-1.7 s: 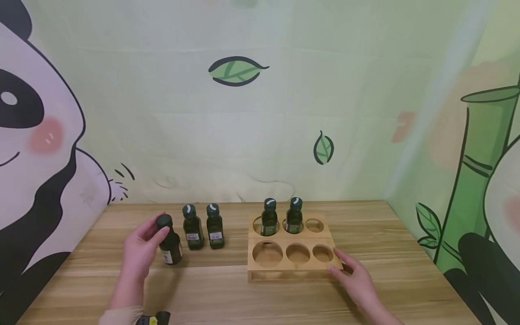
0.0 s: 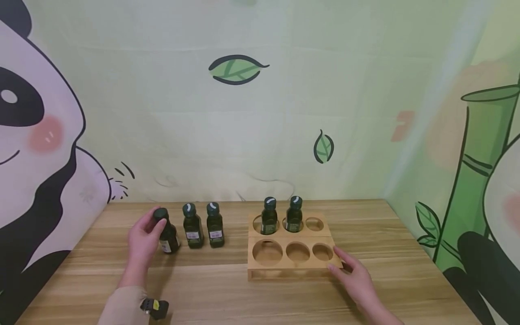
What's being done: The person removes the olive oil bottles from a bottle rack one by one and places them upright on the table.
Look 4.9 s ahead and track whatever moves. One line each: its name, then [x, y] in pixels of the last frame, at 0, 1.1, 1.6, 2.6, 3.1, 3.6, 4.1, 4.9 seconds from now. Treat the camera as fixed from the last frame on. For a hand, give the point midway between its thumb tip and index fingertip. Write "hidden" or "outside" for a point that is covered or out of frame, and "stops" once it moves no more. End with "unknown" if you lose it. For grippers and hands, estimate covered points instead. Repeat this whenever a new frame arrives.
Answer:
left hand: [166, 208] [149, 209] [172, 207] [230, 210] [249, 201] [260, 203] [269, 201] [269, 198]

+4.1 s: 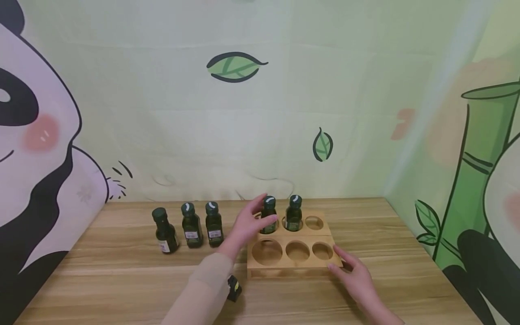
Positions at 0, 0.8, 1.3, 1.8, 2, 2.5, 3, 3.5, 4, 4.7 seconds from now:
dark olive oil bottle with white-marked cap: [269, 216] [270, 216] [267, 215] [263, 206] [259, 207] [244, 219] [227, 231] [209, 244] [206, 250] [205, 253]
left hand: [268, 200] [269, 197] [266, 196] [259, 184] [255, 185] [241, 196] [225, 208] [209, 218] [207, 223] [208, 225]

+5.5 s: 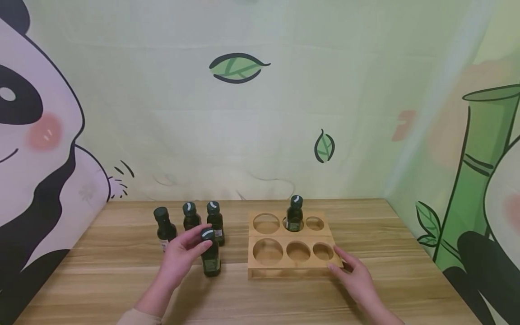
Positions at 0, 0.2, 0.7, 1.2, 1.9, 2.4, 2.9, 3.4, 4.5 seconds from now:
left hand: [212, 227] [213, 227] [211, 229] [201, 235] [215, 236] [240, 237] [263, 228] [275, 217] [289, 196]

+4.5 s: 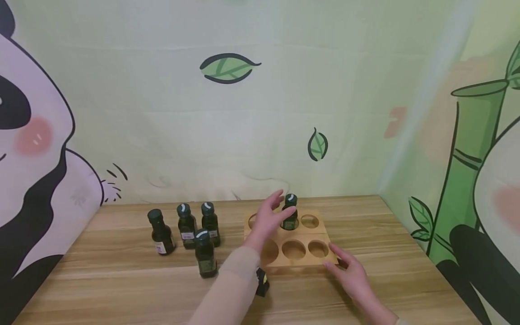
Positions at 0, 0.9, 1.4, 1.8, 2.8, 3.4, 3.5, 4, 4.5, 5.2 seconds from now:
dark olive oil bottle with white-marked cap: [289, 214] [289, 214] [289, 214] [290, 212] [290, 215] [284, 223] [283, 225] [274, 237] [259, 247] [235, 257]
left hand: [284, 195] [285, 197] [286, 197] [285, 193] [281, 193] [273, 200] [272, 201] [263, 211] [248, 220] [227, 229]

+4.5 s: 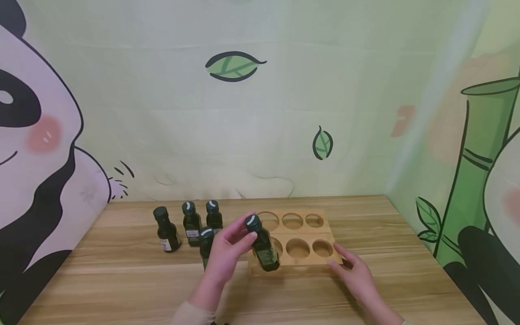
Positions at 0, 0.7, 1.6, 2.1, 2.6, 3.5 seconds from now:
dark olive oil bottle with white-marked cap: [263, 246] [239, 255] [196, 270] [182, 264] [182, 255] [183, 253]
left hand: [253, 218] [231, 227] [197, 239] [183, 234] [184, 231] [184, 229]

